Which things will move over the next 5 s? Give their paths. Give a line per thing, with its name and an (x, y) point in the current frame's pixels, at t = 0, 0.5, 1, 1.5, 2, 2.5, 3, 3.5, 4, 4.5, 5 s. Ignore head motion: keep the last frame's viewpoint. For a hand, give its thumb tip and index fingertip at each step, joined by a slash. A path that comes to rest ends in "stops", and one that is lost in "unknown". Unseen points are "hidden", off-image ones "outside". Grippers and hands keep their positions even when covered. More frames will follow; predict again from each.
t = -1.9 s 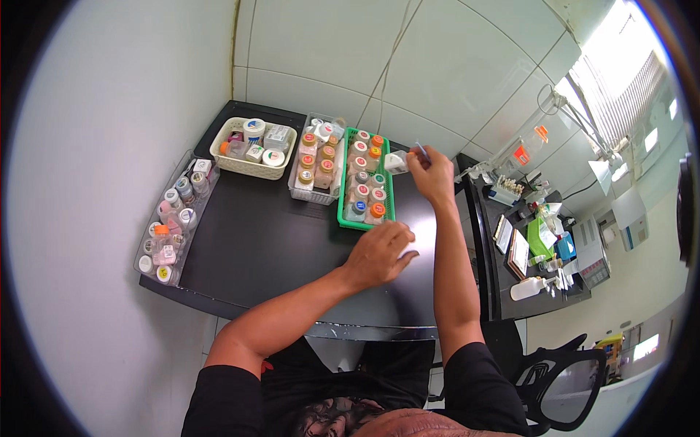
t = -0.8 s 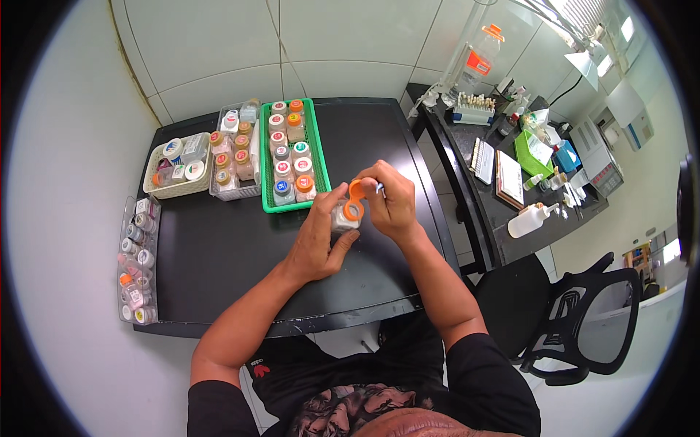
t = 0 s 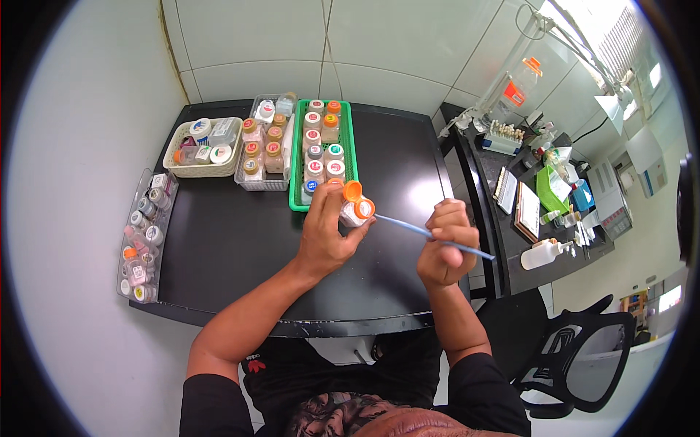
small powder bottle with orange flip cap: (357, 211) (360, 214) (364, 220) (365, 222) (371, 215) (366, 223) (369, 222) (371, 222) (340, 220) (349, 214) (358, 213)
thin blue spatula tool: (433, 235) (423, 234) (404, 221) (406, 224) (420, 210) (415, 211) (412, 226) (419, 218) (399, 220) (401, 217) (409, 218)
left hand: (368, 218)/(351, 187) (373, 222)/(355, 191) (379, 227)/(361, 197) (379, 228)/(364, 199) (376, 230)/(369, 190) (376, 234)/(367, 196) (382, 236)/(363, 204) (375, 237)/(376, 191) (353, 226)/(342, 201) (361, 222)/(355, 192) (366, 220)/(355, 192)
right hand: (448, 255)/(437, 228) (422, 246)/(417, 224) (397, 217)/(394, 214) (400, 215)/(394, 217) (416, 202)/(405, 206) (421, 201)/(406, 206) (409, 218)/(403, 217) (416, 209)/(405, 215) (395, 215)/(391, 218) (388, 218)/(390, 217) (401, 215)/(397, 216)

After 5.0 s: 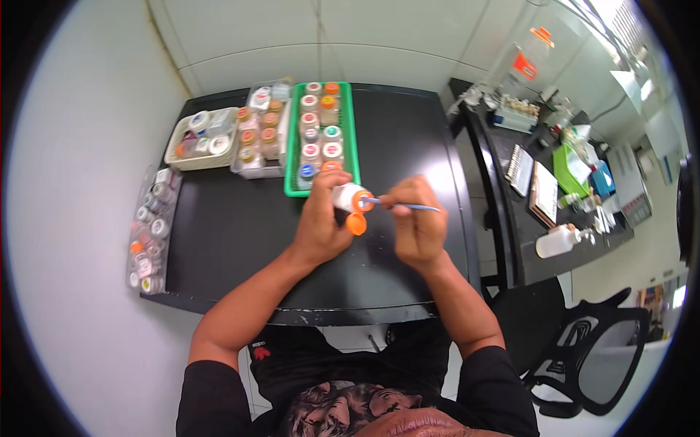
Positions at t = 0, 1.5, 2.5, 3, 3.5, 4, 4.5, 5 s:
left hand: (361, 206)/(345, 178) (368, 218)/(355, 167) (363, 211)/(342, 176) (363, 209)/(351, 172) (361, 209)/(350, 166) (361, 210)/(348, 172) (365, 212)/(337, 181) (366, 213)/(331, 186)
right hand: (389, 200)/(387, 201) (398, 203)/(395, 198) (405, 197)/(395, 194) (405, 193)/(394, 192) (414, 191)/(400, 189) (406, 191)/(393, 190) (403, 190)/(393, 189) (403, 198)/(391, 195)

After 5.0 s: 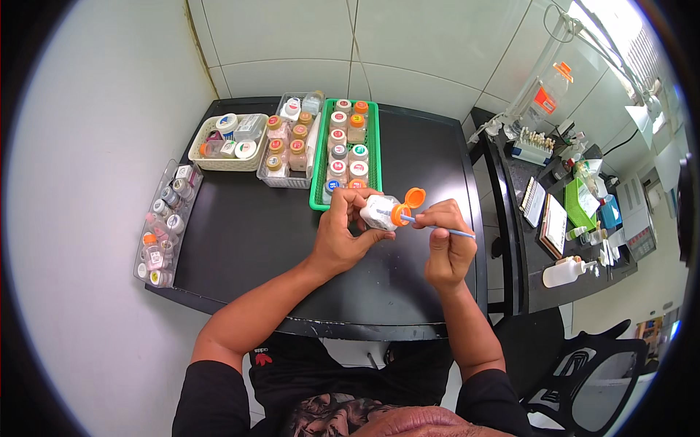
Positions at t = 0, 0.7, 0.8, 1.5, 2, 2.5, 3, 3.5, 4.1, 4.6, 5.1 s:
thin blue spatula tool: (433, 226) (435, 226) (437, 227) (442, 219) (444, 218) (448, 212) (445, 212) (441, 211) (445, 210) (450, 209) (445, 207)
left hand: (391, 232)/(362, 202) (387, 225)/(362, 196) (387, 226)/(364, 197) (379, 212)/(382, 184) (386, 221)/(388, 193) (386, 218)/(387, 191) (391, 232)/(389, 198) (391, 231)/(380, 195) (391, 231)/(385, 198) (391, 227)/(391, 197) (388, 224)/(388, 200)
right hand: (433, 221)/(421, 217) (434, 223)/(424, 219) (435, 222)/(424, 218) (446, 215)/(432, 213) (447, 213)/(434, 210) (453, 207)/(436, 205) (450, 205)/(433, 204) (448, 205)/(430, 203) (460, 201)/(439, 203) (461, 201)/(440, 202) (456, 199)/(435, 202)

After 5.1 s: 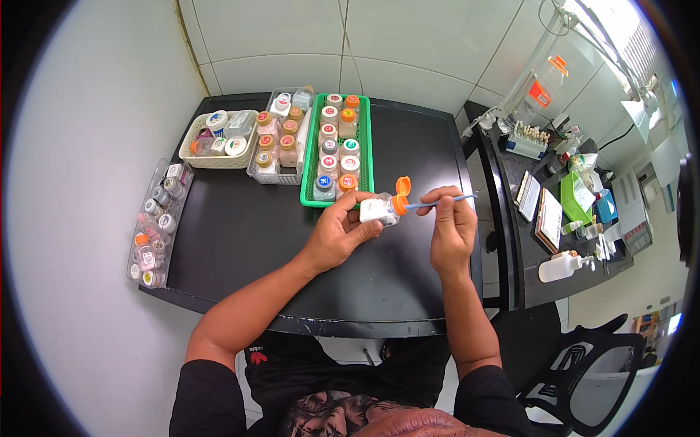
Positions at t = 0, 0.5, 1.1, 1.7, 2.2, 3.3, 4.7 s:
thin blue spatula tool: (437, 202) (435, 203) (438, 203) (433, 202) (439, 204) (440, 209) (426, 221)
left hand: (380, 221)/(380, 196) (375, 214)/(378, 191) (374, 213)/(380, 195) (364, 216)/(378, 203) (368, 218)/(378, 205) (377, 220)/(377, 181) (390, 238)/(385, 200)
right hand: (449, 194)/(428, 197) (444, 194)/(422, 200) (455, 195)/(432, 196) (448, 195)/(424, 194) (451, 198)/(427, 198) (446, 202)/(426, 203) (419, 212)/(412, 216)

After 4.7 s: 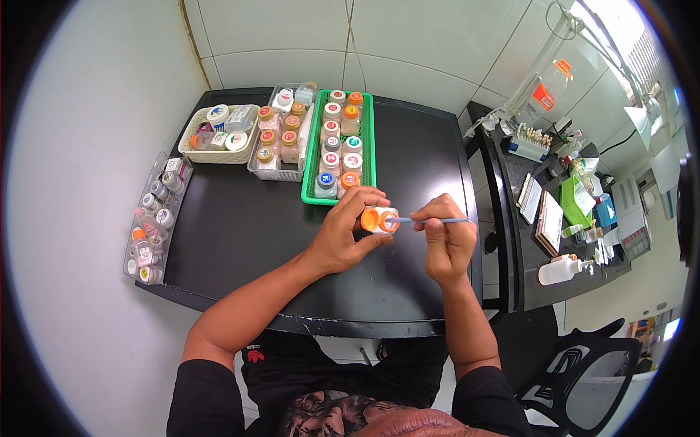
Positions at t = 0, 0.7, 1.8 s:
thin blue spatula tool: (429, 221) (417, 237) (420, 246)
left hand: (391, 237)/(388, 199) (384, 233)/(371, 200) (377, 227)/(385, 194)
right hand: (422, 212)/(415, 216) (398, 233)/(402, 230) (397, 241)/(404, 231)

